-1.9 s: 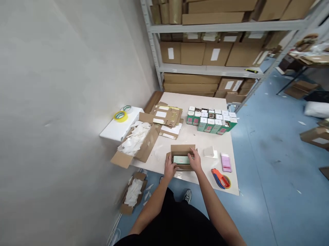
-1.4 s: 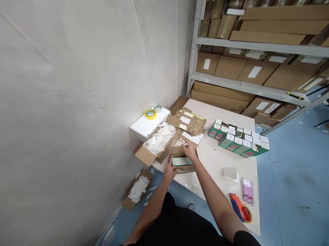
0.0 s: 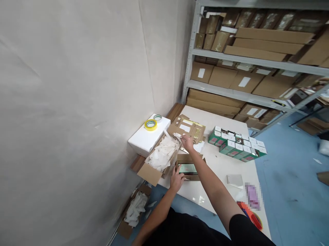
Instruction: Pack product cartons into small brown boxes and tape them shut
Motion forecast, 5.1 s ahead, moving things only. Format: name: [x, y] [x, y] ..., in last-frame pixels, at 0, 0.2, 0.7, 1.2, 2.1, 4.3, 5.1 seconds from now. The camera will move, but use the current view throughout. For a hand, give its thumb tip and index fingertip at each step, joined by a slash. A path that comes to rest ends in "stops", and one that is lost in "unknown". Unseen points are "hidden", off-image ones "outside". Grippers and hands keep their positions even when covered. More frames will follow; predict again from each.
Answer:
small brown cardboard box: [189, 168] [197, 169] [216, 177] [215, 181] [212, 180] [208, 177] [209, 178]
orange and blue tape dispenser: [250, 215] [250, 215] [250, 215] [250, 215] [250, 215] [247, 208] [250, 202]
handful of white filler paper: [178, 137] [191, 142] [212, 174] [213, 180] [213, 180] hidden hidden
left hand: [184, 179]/[185, 179] [192, 179]/[192, 179] [210, 186]/[210, 186] [206, 186]/[202, 174] [203, 191]/[205, 178] [204, 189]/[203, 174] [206, 192]/[205, 176]
right hand: [181, 138]/[179, 137] [197, 144]/[194, 142] [221, 183]/[218, 175] [237, 190]/[236, 183] [223, 197]/[224, 186] [248, 209]/[248, 210] [249, 208]/[247, 204]

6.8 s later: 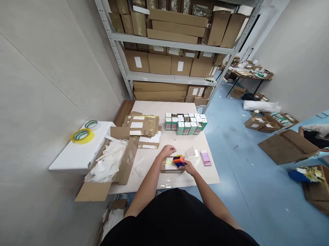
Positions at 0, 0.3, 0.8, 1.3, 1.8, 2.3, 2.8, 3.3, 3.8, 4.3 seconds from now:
orange and blue tape dispenser: [179, 161] [179, 161] [181, 160] [181, 160] [174, 161] [172, 162] [173, 161] [174, 161] [199, 162] [192, 163]
left hand: [176, 151]/[177, 152] [179, 156]/[179, 157] [176, 154]/[177, 155] [162, 154]/[163, 155] [158, 162]/[159, 162] [164, 161]/[163, 165] [163, 164]/[160, 158] [166, 171]/[168, 157] stops
right hand: [179, 168]/[179, 164] [180, 168]/[179, 164] [181, 163]/[179, 160] [181, 162]/[182, 160] [173, 160]/[179, 161] [171, 161]/[177, 161] [171, 160]/[177, 159] [173, 161]/[178, 157] [197, 161]/[202, 159] [190, 163]/[192, 161]

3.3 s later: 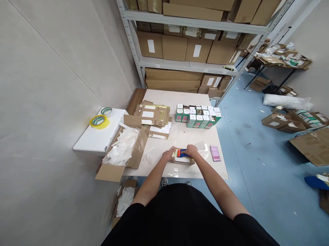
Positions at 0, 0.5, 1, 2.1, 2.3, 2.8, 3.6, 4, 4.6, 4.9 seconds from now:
small brown cardboard box: [183, 157] [183, 155] [184, 155] [184, 156] [183, 155] [180, 155] [169, 151] [170, 151] [185, 153] [178, 152]
orange and blue tape dispenser: [182, 153] [208, 156] [200, 157] [199, 151] [199, 152] [196, 151] [182, 146] [189, 149] [199, 151] [192, 149]
left hand: [174, 162]/[177, 148] [174, 160]/[176, 146] [174, 160]/[176, 146] [175, 161]/[176, 146] [178, 160]/[174, 145] [173, 153]/[169, 146] [172, 151]/[164, 144] [166, 147]/[163, 142] [179, 149]/[178, 145] [171, 149]/[170, 145]
right hand: [182, 153]/[187, 150] [206, 156]/[211, 154] [198, 157]/[201, 155] [193, 153]/[199, 155] [193, 154]/[199, 156] [193, 153]/[196, 155] [180, 149]/[183, 150] [185, 150]/[188, 152] [197, 153]/[199, 154] [191, 151]/[191, 150]

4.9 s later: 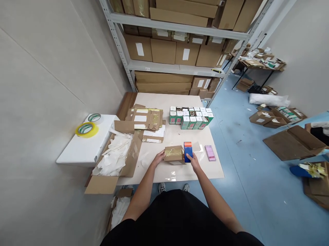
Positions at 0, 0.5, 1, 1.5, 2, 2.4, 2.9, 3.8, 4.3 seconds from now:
small brown cardboard box: [174, 155] [165, 157] [173, 155] [170, 157] [170, 157] [170, 157] [172, 155] [182, 155] [183, 154]
orange and blue tape dispenser: [188, 151] [176, 152] [182, 152] [177, 155] [184, 155] [181, 154] [181, 155] [197, 154] [201, 155]
left hand: [167, 153]/[166, 149] [158, 156]/[156, 153] [167, 149]/[163, 145] [172, 147]/[172, 148] [159, 149]/[161, 151] [159, 152]/[161, 154] [163, 153]/[159, 152] [176, 160]/[175, 149] [175, 159]/[174, 149]
right hand: [187, 154]/[187, 153] [177, 156]/[178, 154] [183, 159]/[184, 155] [180, 158]/[181, 157] [185, 153]/[190, 157] [180, 153]/[187, 154] [179, 154]/[186, 154] [196, 153]/[201, 152] [201, 155]/[205, 155]

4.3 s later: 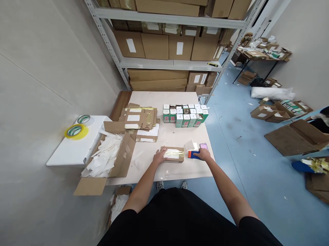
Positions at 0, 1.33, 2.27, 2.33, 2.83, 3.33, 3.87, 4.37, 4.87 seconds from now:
small brown cardboard box: [173, 154] [155, 155] [176, 154] [175, 153] [162, 154] [169, 156] [177, 156] [177, 156] [164, 153]
orange and blue tape dispenser: [194, 154] [157, 150] [194, 155] [194, 154] [163, 152] [167, 154] [188, 157] [199, 160] [171, 151]
left hand: [168, 159]/[167, 148] [153, 147]/[154, 144] [170, 147]/[171, 145] [170, 147]/[171, 145] [151, 145]/[151, 145] [162, 150]/[164, 152] [168, 151]/[170, 153] [168, 150]/[169, 152] [156, 145]/[155, 144]
right hand: [194, 154]/[198, 154] [158, 148]/[165, 147] [193, 154]/[199, 156] [193, 154]/[199, 156] [164, 150]/[169, 152] [168, 153]/[173, 153] [188, 156]/[193, 156] [199, 158]/[203, 159] [172, 150]/[178, 151]

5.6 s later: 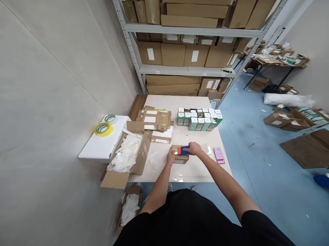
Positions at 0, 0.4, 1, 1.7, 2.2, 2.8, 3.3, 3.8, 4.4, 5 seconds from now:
small brown cardboard box: [180, 154] [180, 154] [179, 154] [177, 154] [179, 152] [184, 148] stops
orange and blue tape dispenser: [184, 150] [199, 152] [198, 153] [210, 165] stops
white adhesive label: [205, 148] [205, 148] [205, 148] [205, 148] [205, 148] [205, 148] [205, 148] [208, 146] [207, 144] [200, 143]
label backing sheet: hidden hidden hidden hidden hidden hidden hidden hidden [219, 142] [228, 139]
right hand: [183, 149]/[189, 149] [199, 151]/[204, 151] [200, 156]/[202, 156] [211, 170]/[210, 167] [185, 150]/[184, 150] [188, 155]/[191, 148] [208, 147]/[206, 148] unknown

